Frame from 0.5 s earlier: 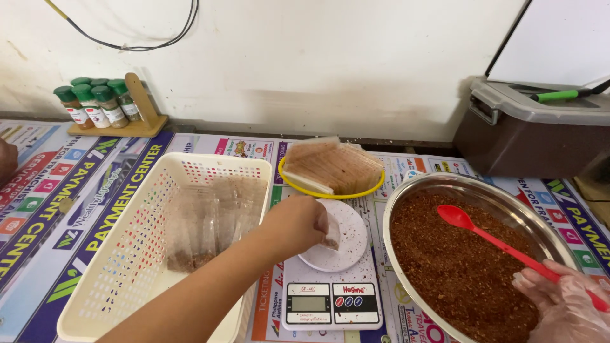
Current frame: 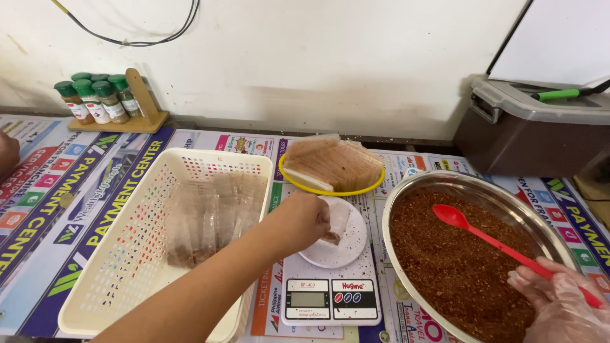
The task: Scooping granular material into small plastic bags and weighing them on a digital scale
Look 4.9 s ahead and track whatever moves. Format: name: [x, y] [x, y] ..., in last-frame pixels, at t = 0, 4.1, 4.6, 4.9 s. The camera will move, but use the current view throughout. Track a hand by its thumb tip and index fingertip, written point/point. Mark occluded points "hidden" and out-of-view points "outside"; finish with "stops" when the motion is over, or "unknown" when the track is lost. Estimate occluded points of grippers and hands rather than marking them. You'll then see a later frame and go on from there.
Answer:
red plastic spoon: [510, 252] [490, 250] stops
right hand: [561, 273]/[541, 262] [552, 272]/[535, 267] stops

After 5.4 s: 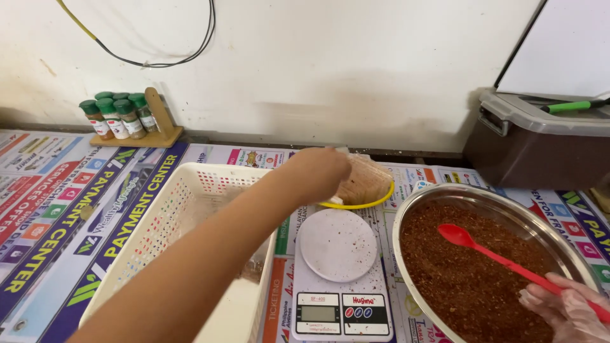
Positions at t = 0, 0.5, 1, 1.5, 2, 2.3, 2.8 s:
small empty clear plastic bag: hidden hidden hidden [351, 178] [350, 213] [363, 201] [393, 239]
left hand: [318, 175]/[328, 188] [326, 180]/[337, 182] [343, 178]/[345, 179] [337, 174]/[346, 158] [356, 214]/[360, 207] [361, 221]/[359, 193] [375, 233]/[378, 236]
right hand: [567, 285]/[548, 276] [568, 287]/[553, 278] [568, 284]/[551, 278] [568, 290]/[546, 277] [564, 284]/[549, 275] [570, 295]/[548, 277] [578, 306]/[563, 292]

